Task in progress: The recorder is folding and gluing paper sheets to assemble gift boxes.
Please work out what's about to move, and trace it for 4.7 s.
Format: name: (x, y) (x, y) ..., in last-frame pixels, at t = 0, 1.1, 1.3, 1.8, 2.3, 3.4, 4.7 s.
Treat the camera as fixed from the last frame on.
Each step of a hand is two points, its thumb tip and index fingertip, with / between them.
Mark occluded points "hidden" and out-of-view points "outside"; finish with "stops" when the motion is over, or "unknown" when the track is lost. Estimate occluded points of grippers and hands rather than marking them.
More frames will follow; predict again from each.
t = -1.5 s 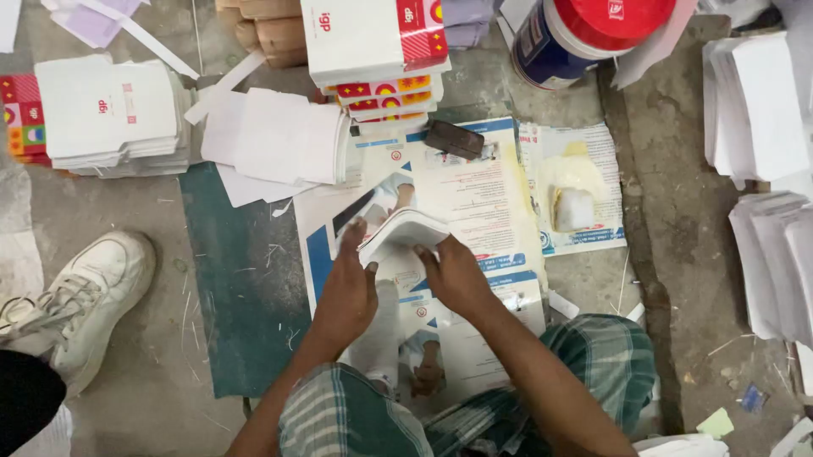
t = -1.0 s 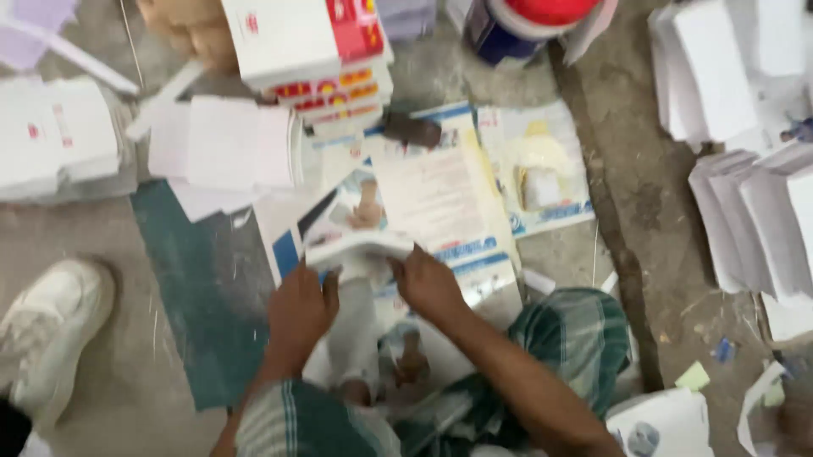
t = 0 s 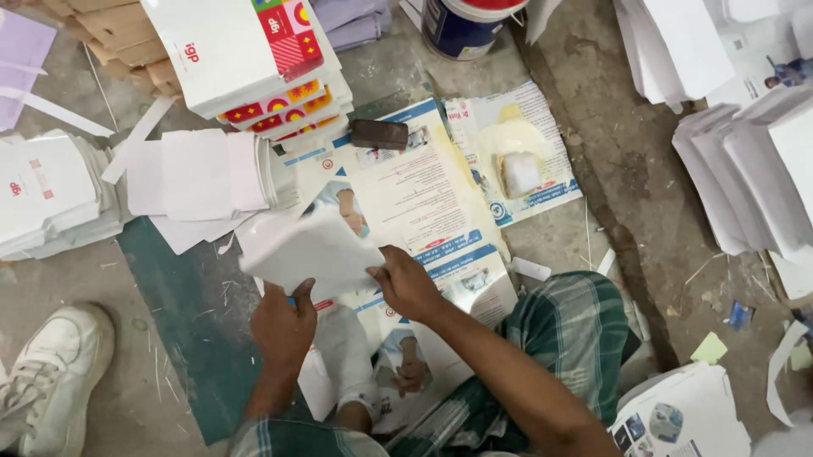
stack of white paper box blanks with a colorful printed edge: (314, 251) (324, 277) (332, 287) (327, 272) (330, 272) (337, 289) (348, 283)
dark brown rectangular pressing block: (379, 135) (379, 135) (379, 135) (379, 135) (379, 135) (379, 135) (412, 242)
left hand: (308, 278)/(290, 288) (336, 291)/(339, 296) (340, 299)/(348, 323) (343, 297)/(308, 268) (377, 314)/(373, 275) (377, 314)/(377, 281) (364, 282)/(375, 255)
right hand: (374, 267)/(377, 248) (349, 300)/(349, 294) (351, 321)/(334, 285) (360, 315)/(338, 272) (378, 288)/(353, 252) (395, 183)/(401, 212) (409, 241)/(412, 222)

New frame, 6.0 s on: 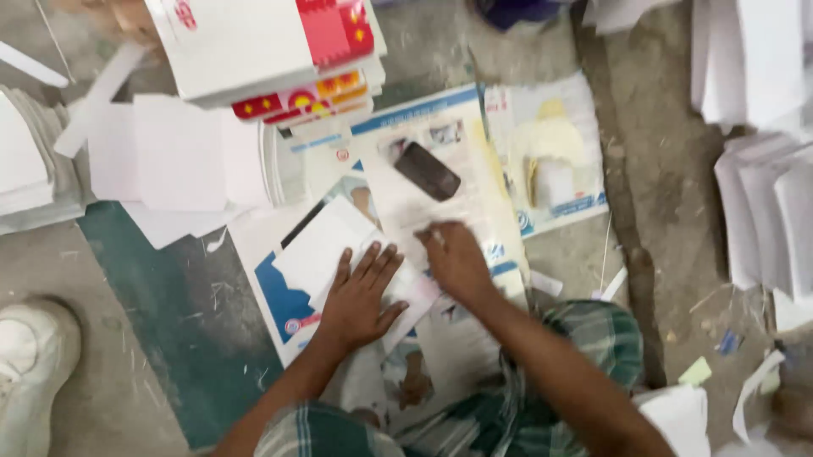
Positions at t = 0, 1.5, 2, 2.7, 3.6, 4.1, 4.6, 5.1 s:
stack of white paper box blanks with a colorful printed edge: (356, 270) (349, 274) (357, 249) (363, 253) (369, 270) (354, 264) (312, 231) (361, 317)
dark brown rectangular pressing block: (427, 170) (409, 185) (407, 228) (412, 214) (400, 236) (408, 276) (399, 259) (440, 157)
left hand: (405, 304)/(397, 255) (373, 295)/(390, 256) (365, 255)/(365, 216) (376, 250)/(351, 193) (388, 286)/(357, 202) (395, 299)/(382, 223) (418, 290)/(403, 218) (427, 218)/(406, 161)
right hand: (422, 243)/(421, 226) (401, 200)/(399, 166) (398, 237)/(399, 213) (406, 213)/(411, 187) (394, 229)/(392, 201) (396, 295)/(394, 285) (383, 283)/(382, 185) (401, 264)/(397, 230)

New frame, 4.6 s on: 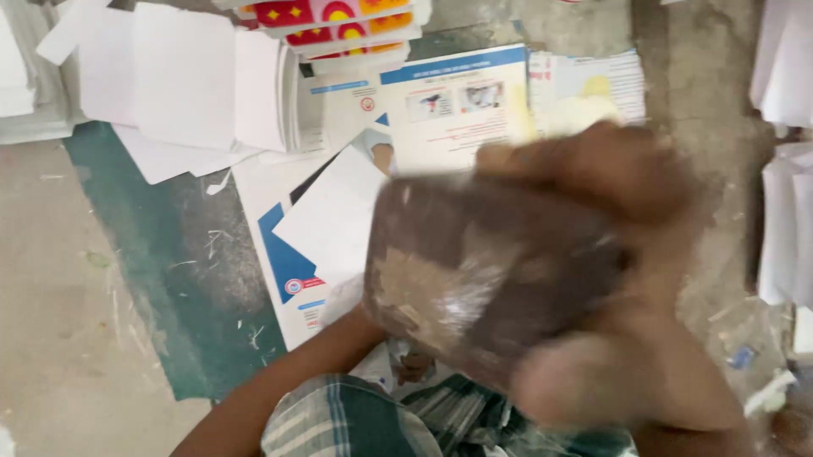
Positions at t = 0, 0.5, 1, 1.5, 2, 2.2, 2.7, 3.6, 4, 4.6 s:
stack of white paper box blanks with a colorful printed edge: (346, 222) (385, 325) (394, 255) (488, 239) (427, 245) (425, 241) (404, 267) (411, 277) (403, 276) (397, 271)
dark brown rectangular pressing block: (489, 279) (506, 163) stops
left hand: (449, 307)/(446, 224) (479, 229)/(468, 163) (447, 263)/(425, 259) (444, 257)/(425, 248) (387, 266)/(365, 236) (389, 261)/(353, 239) (374, 274)/(343, 244) (407, 271)/(407, 289) (422, 270)/(410, 288) (415, 321)/(429, 276)
right hand: (465, 305)/(489, 181) (436, 274)/(440, 236) (427, 293)/(429, 281) (513, 262)/(519, 253) (476, 273)/(492, 246) (482, 270)/(500, 239) (446, 272)/(449, 271) (417, 303)/(418, 281) (419, 309)/(407, 252) (433, 301)/(418, 241)

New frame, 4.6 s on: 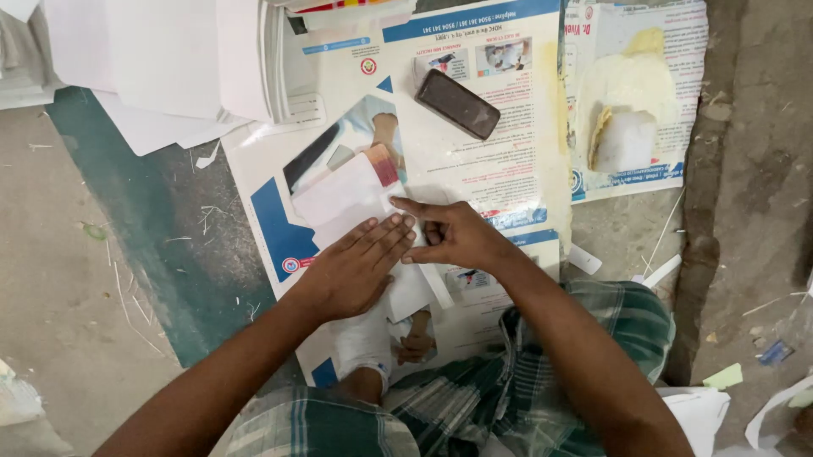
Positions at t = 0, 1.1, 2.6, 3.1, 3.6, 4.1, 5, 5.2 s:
stack of white paper box blanks with a colorful printed edge: (371, 232) (379, 261) (374, 239) (367, 219) (388, 238) (387, 244) (397, 235) (382, 231)
dark brown rectangular pressing block: (457, 104) (457, 104) (457, 104) (457, 104) (461, 195) (444, 232) (441, 219) (439, 128)
left hand: (392, 283)/(407, 236) (405, 297)/(417, 254) (408, 287)/(418, 242) (408, 271)/(419, 228) (380, 217)/(400, 182) (394, 226)/(405, 184) (441, 316)/(453, 256) (442, 306)/(447, 235)
right hand: (410, 264)/(394, 199) (389, 173)/(393, 198) (426, 227)/(442, 227) (384, 95)/(381, 128) (445, 206)/(444, 174) (426, 244)/(429, 210) (420, 243)/(425, 238) (426, 130)/(434, 90)

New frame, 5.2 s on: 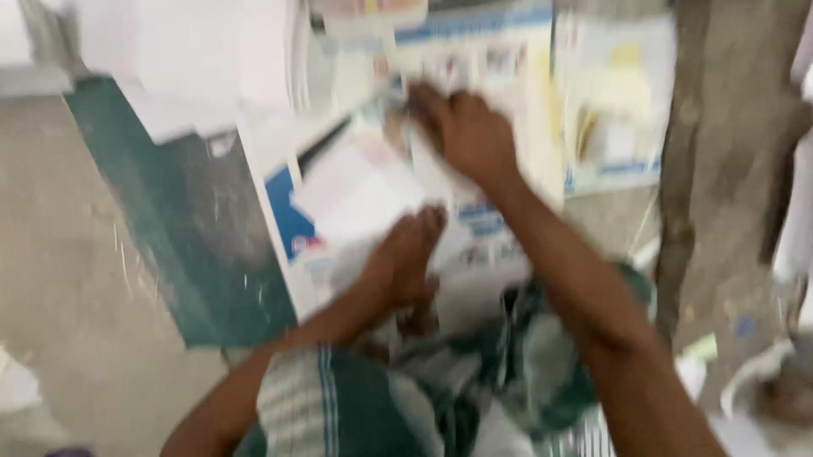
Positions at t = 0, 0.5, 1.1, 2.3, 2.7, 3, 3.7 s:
stack of white paper box blanks with a colorful printed edge: (379, 213) (424, 248) (411, 240) (407, 254) (398, 211) (405, 228) (409, 219)
dark brown rectangular pressing block: (429, 117) (527, 129) (471, 156) (437, 205) (414, 141) (417, 185) (527, 147)
left hand: (435, 281)/(438, 215) (408, 246)/(388, 238) (431, 256)/(423, 189) (417, 269)/(357, 188) (413, 251)/(354, 171) (408, 234)/(343, 158) (397, 241)/(323, 149)
right hand: (418, 119)/(424, 84) (449, 237)/(449, 222) (472, 178)/(462, 138) (428, 191)/(433, 156) (411, 191)/(419, 154) (405, 203)/(406, 174) (428, 283)/(440, 237)

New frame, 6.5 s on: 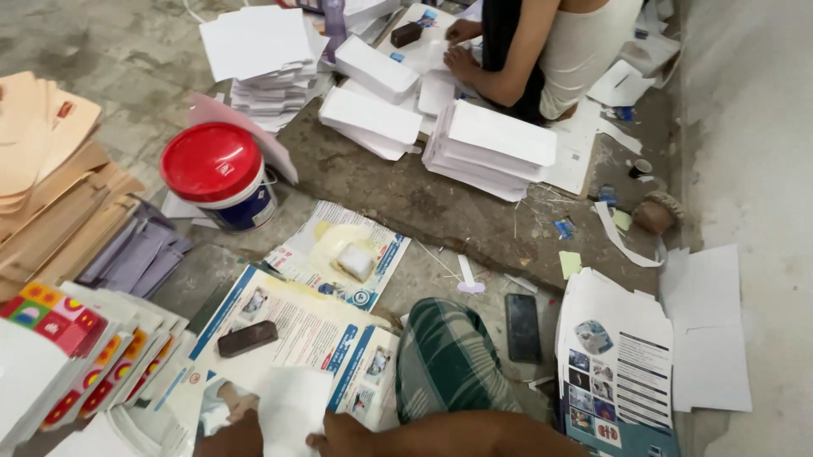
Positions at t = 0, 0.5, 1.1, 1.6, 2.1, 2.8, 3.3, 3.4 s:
stack of white paper box blanks with a colorful printed edge: (292, 409) (303, 435) (303, 441) outside (281, 441) outside outside outside
right hand: (304, 451)/(313, 434) (319, 402)/(327, 389) (341, 417)/(340, 409) outside outside/(297, 433) outside/(307, 428) (262, 391)/(276, 407) (242, 398)/(252, 409)

